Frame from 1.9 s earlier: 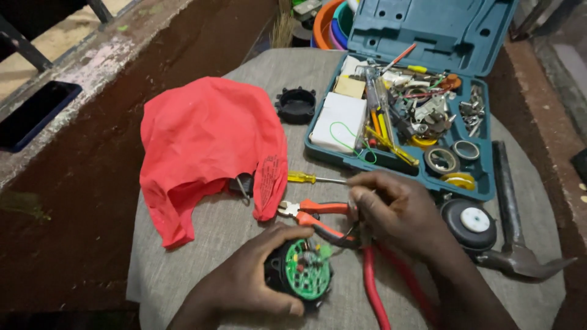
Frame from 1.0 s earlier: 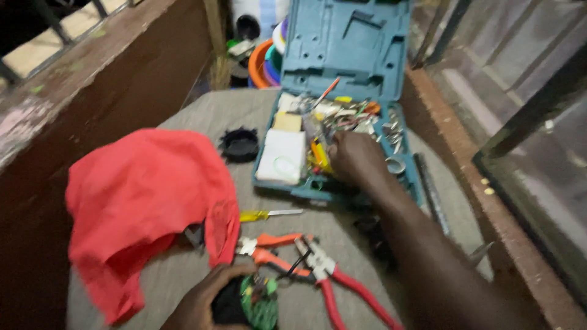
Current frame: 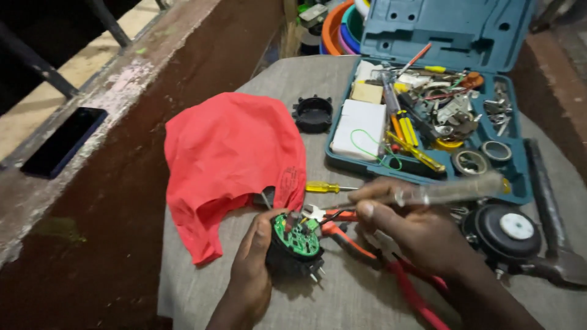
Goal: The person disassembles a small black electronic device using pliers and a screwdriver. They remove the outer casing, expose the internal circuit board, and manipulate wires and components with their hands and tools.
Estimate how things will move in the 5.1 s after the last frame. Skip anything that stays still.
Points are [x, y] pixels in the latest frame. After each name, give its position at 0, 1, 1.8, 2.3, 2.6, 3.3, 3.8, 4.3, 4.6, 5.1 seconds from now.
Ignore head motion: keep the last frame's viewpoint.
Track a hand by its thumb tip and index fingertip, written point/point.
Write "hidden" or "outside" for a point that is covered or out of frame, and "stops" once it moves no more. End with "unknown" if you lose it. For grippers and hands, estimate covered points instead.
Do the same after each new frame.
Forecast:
clear-handled tester screwdriver: [427, 195] [397, 262] [393, 258] [395, 255] [394, 254] [393, 251] [391, 266] [387, 275] [379, 288] [378, 284]
right hand: [363, 206]/[352, 202] [340, 258]/[323, 247] [339, 252]/[324, 242] [340, 248]/[325, 241] [340, 248]/[325, 242] [336, 242]/[320, 242] [336, 250]/[321, 245] [334, 257]/[319, 250] [328, 268]/[315, 253] [327, 263]/[316, 249]

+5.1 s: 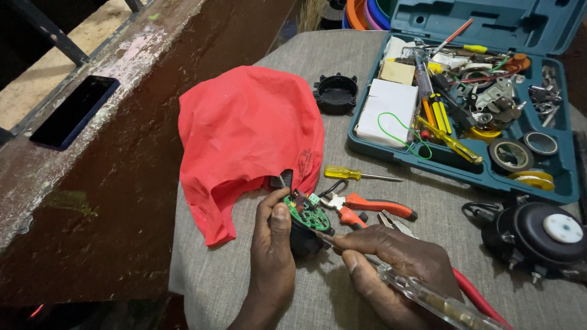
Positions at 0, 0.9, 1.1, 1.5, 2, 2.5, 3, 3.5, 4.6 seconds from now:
round black device with green circuit board: [307, 223] [307, 221] [307, 224] [305, 227] [295, 232] [292, 229] [277, 231] [285, 244] [289, 248]
clear-handled tester screwdriver: [405, 286] [337, 301] [372, 292] [371, 297] [320, 299] [307, 305] [391, 298] [416, 251] [429, 247]
left hand: [279, 208]/[290, 192] [279, 207]/[287, 192] [280, 211]/[289, 194] [278, 219]/[286, 196] [248, 212]/[280, 195] [250, 209]/[281, 196] [230, 208]/[268, 199] [246, 207]/[279, 207] [248, 208]/[284, 211]
right hand: [347, 257]/[335, 241] [317, 277]/[316, 253] [336, 264]/[324, 249] [339, 278]/[322, 262] [310, 292]/[306, 279] [291, 299]/[295, 291] [351, 284]/[345, 269] [362, 246]/[347, 243] [369, 243]/[355, 252]

